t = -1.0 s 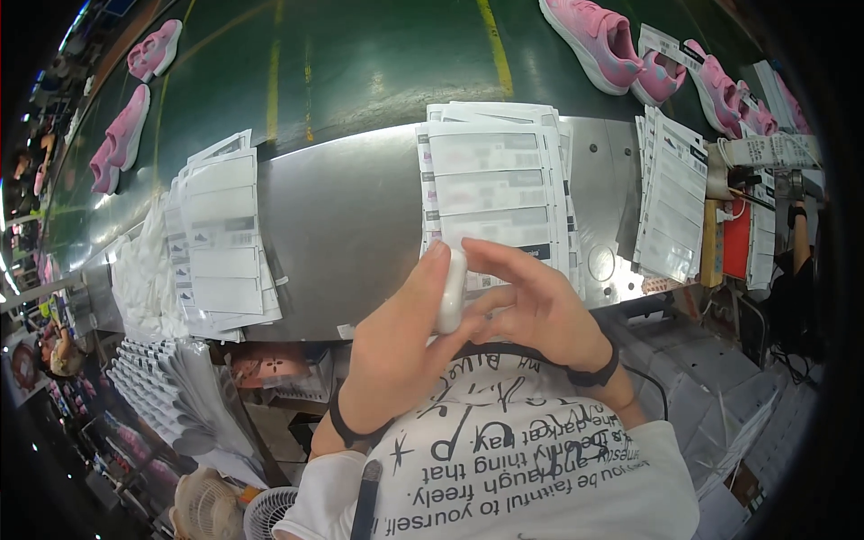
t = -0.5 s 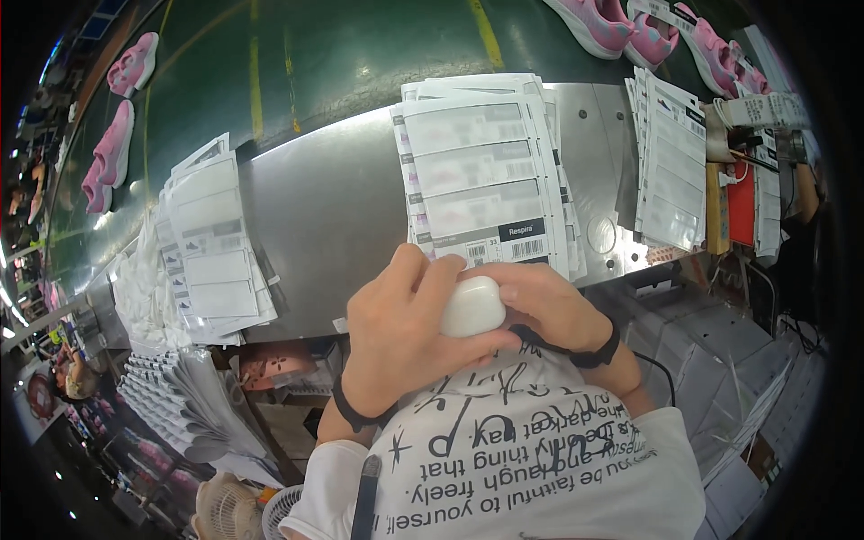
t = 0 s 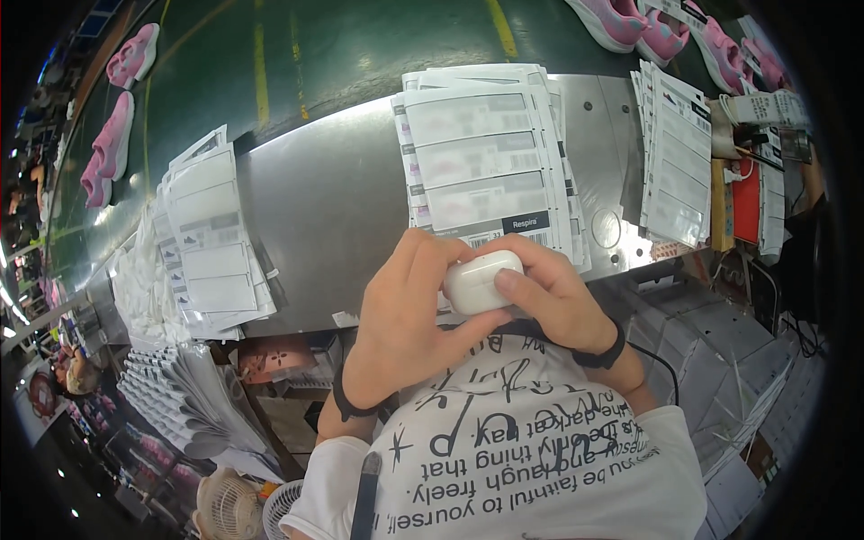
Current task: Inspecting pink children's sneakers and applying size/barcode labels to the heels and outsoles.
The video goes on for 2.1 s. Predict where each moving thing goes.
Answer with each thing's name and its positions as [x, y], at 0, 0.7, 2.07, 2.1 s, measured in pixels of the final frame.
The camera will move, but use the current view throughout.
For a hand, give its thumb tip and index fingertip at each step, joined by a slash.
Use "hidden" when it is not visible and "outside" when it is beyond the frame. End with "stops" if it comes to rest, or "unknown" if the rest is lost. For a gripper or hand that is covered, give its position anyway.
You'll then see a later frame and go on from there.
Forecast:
white earbud charging case: [482, 282] [490, 182] [504, 290] [493, 290]
left hand: [497, 311]/[466, 260] [497, 200]/[471, 156] [472, 307]/[473, 271] [467, 304]/[468, 272]
right hand: [499, 275]/[470, 262] [499, 184]/[497, 181] [519, 260]/[515, 262] [509, 262]/[505, 263]

